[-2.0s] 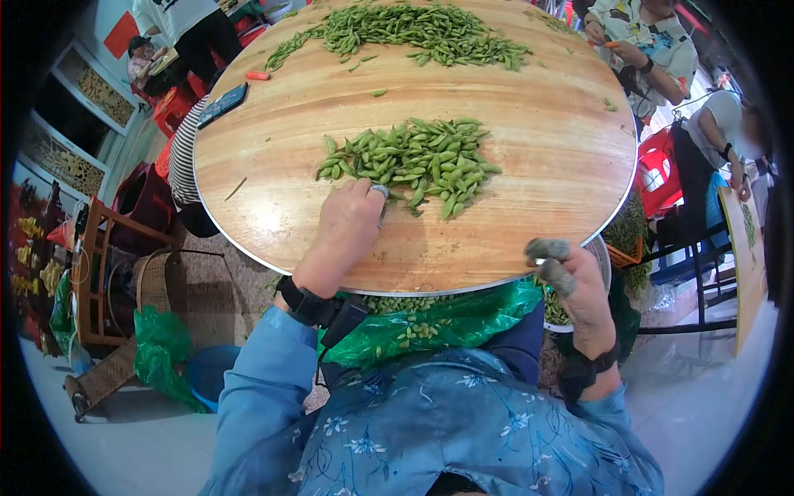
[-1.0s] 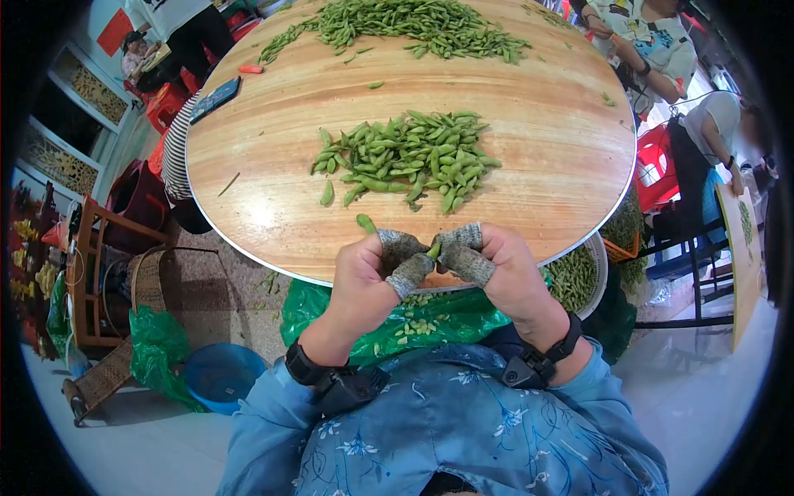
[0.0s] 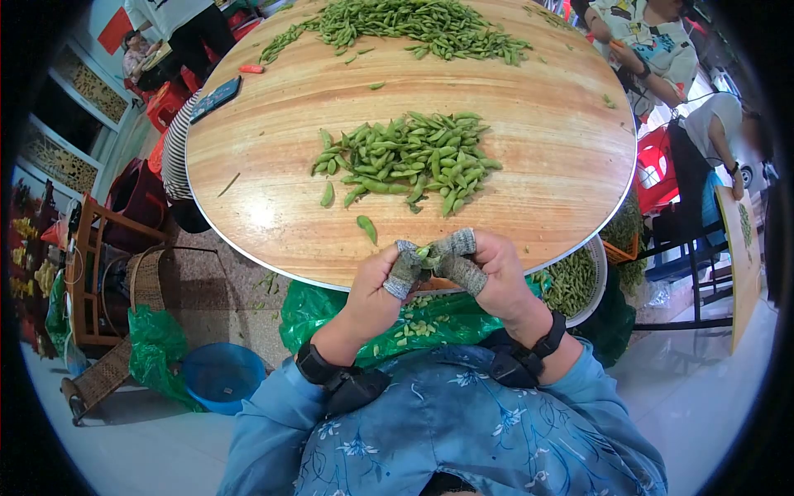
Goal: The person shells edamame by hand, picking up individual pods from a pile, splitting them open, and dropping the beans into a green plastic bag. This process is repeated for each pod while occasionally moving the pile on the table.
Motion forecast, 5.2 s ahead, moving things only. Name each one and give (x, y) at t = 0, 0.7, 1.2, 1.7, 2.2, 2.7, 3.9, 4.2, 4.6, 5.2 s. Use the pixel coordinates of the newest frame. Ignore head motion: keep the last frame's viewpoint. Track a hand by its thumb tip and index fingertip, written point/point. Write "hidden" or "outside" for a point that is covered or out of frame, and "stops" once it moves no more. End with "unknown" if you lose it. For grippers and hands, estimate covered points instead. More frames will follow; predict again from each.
green edamame pod: (424, 254) (415, 260) (439, 248) (440, 256) (436, 262) (430, 267) hidden hidden hidden hidden
long green edamame pod: (383, 187) (383, 187) (383, 187) (383, 187) (383, 187) (383, 187) (381, 190) (409, 200) (434, 238) (447, 238)
left hand: (423, 274)/(423, 262) (409, 261)/(424, 254) (426, 276)/(423, 258) (427, 282)/(421, 269) (419, 266)/(429, 278) (427, 281)/(433, 276) (366, 199)/(369, 187) (387, 219)/(381, 212) (414, 263)/(418, 248) (420, 277)/(423, 258)
right hand: (442, 265)/(434, 256) (438, 277)/(433, 267) (460, 251)/(452, 245) (446, 266)/(438, 262) (444, 278)/(437, 266) (437, 275)/(426, 255) (590, 257)/(586, 247) (488, 255)/(478, 244) (443, 242)/(433, 233) (462, 258)/(452, 253)

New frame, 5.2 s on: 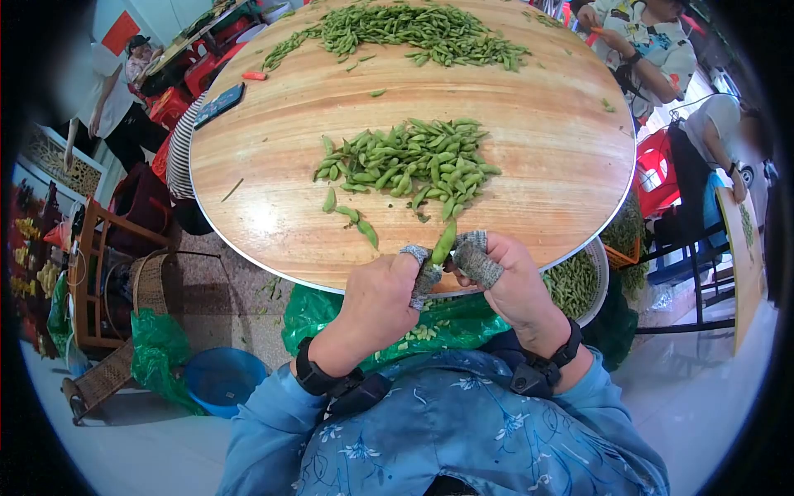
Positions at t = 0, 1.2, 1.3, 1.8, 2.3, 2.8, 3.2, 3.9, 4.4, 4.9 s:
long green edamame pod: (444, 242) (435, 252) (432, 253) (437, 260) (426, 261) (419, 260) (415, 265) (440, 253) (437, 263) (435, 261)
left hand: (419, 280)/(421, 262) (415, 263)/(422, 269) (400, 250)/(416, 262) (430, 277)/(424, 264) (417, 279)/(416, 266) (425, 277)/(420, 260) (413, 268)/(425, 262) (425, 275)/(428, 271) (418, 270)/(428, 278) (420, 278)/(414, 270)
right hand: (460, 261)/(450, 256) (444, 266)/(437, 265) (441, 265)/(436, 263) (445, 274)/(437, 272) (447, 283)/(441, 278) (443, 282)/(437, 274) (438, 287)/(433, 279) (450, 263)/(441, 257) (448, 269)/(437, 259) (442, 268)/(433, 257)

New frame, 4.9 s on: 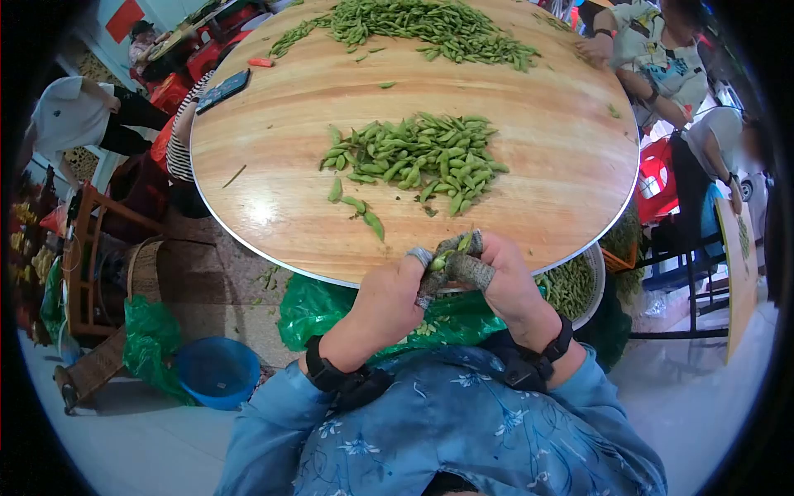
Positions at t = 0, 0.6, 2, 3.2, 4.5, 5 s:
long green edamame pod: (447, 255) (456, 261) (516, 245) (456, 281) (445, 281) hidden
left hand: (429, 272)/(422, 264) (424, 287)/(429, 259) (444, 270)/(448, 263) (444, 288)/(441, 255) (438, 279)/(433, 260) (438, 332)/(448, 318)
right hand: (452, 262)/(444, 252) (450, 276)/(447, 260) (509, 258)/(506, 240) (464, 294)/(458, 273) (452, 290)/(446, 280) (583, 297)/(575, 280)

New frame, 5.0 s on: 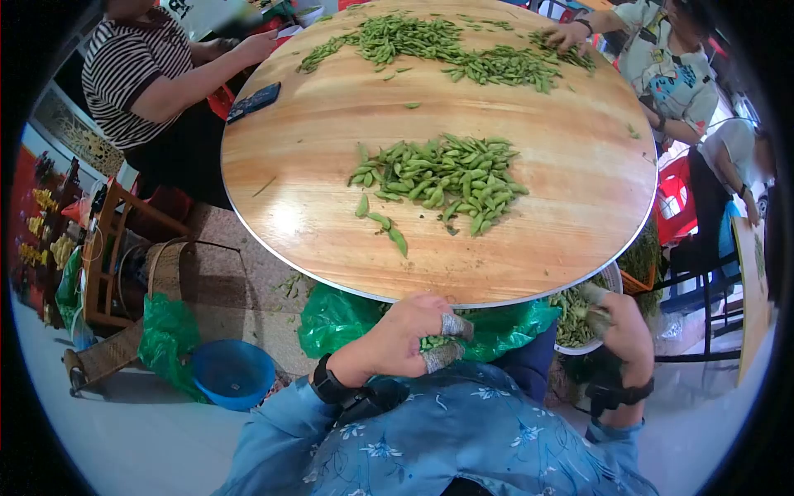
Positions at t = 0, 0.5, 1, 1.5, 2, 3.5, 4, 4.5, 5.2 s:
green edamame pod: hidden hidden hidden (457, 255) (468, 268) (467, 272) (459, 278) (467, 282) hidden
left hand: (453, 344)/(463, 331) (413, 200)/(413, 185) (392, 217)/(390, 206) (440, 263)/(444, 258) (450, 280)/(454, 271) (454, 290)/(452, 278) (438, 261)/(452, 280) (461, 284)/(455, 293) (420, 252)/(420, 240)
right hand: (594, 316)/(588, 300) (594, 299)/(594, 289) (494, 290)/(487, 275) (477, 270)/(470, 264) (480, 272)/(472, 270) (476, 275)/(466, 275) (477, 281)/(466, 275) (473, 290)/(468, 290) (591, 301)/(584, 287)

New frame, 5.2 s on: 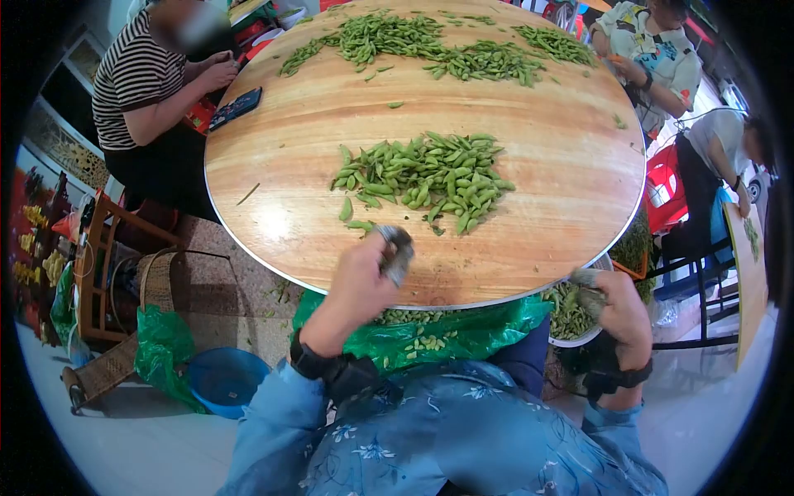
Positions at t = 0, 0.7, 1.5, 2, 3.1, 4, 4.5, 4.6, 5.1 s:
green edamame pod: hidden hidden (444, 293) (457, 274) (454, 277) (450, 281) stops
left hand: (405, 255)/(405, 242) (377, 194)/(383, 189) (429, 293)/(445, 288) (453, 297)/(450, 280) (441, 292)/(440, 288) (446, 294)/(447, 282) (444, 293)/(445, 273) (443, 293)/(447, 273) (444, 287)/(449, 267)
right hand: (583, 296)/(575, 283) (473, 286)/(469, 266) (459, 297)/(446, 277) (479, 282)/(468, 271) (469, 282)/(460, 278) (461, 287)/(459, 283) (460, 297)/(457, 290) (457, 292)/(457, 284) (457, 280)/(456, 277)

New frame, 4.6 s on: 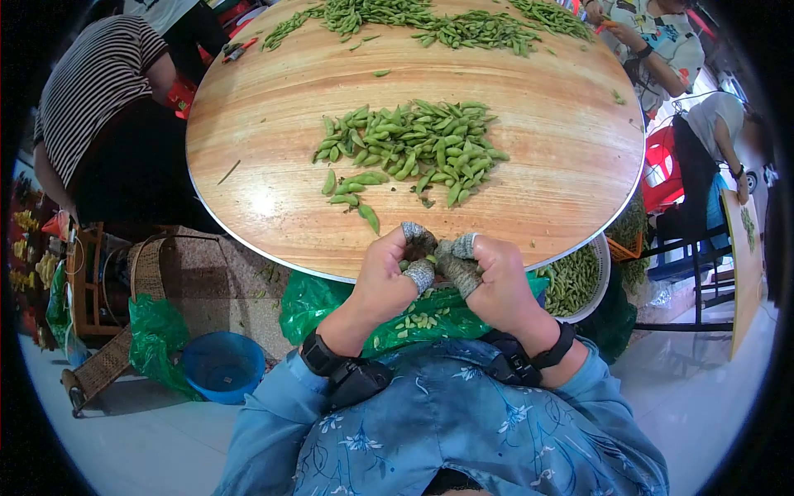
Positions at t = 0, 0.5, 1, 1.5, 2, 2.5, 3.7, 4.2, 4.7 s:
green edamame pod: (432, 259) (435, 257) (449, 253) (454, 247) (457, 247) (449, 248) (450, 245) (446, 253) (442, 257)
left hand: (433, 271)/(437, 248) (434, 264)/(439, 242) (439, 265)/(438, 244) (444, 266)/(448, 263) (446, 268)/(443, 265) (441, 263)/(441, 265) (432, 267)/(434, 245) (425, 252)/(433, 252) (429, 253)/(431, 255)
right hand: (449, 269)/(449, 261) (448, 257)/(447, 253) (478, 235)/(461, 238) (477, 236)/(462, 235) (470, 253)/(452, 246) (463, 250)/(451, 248) (454, 257)/(451, 245) (459, 257)/(453, 245) (456, 254)/(446, 240)

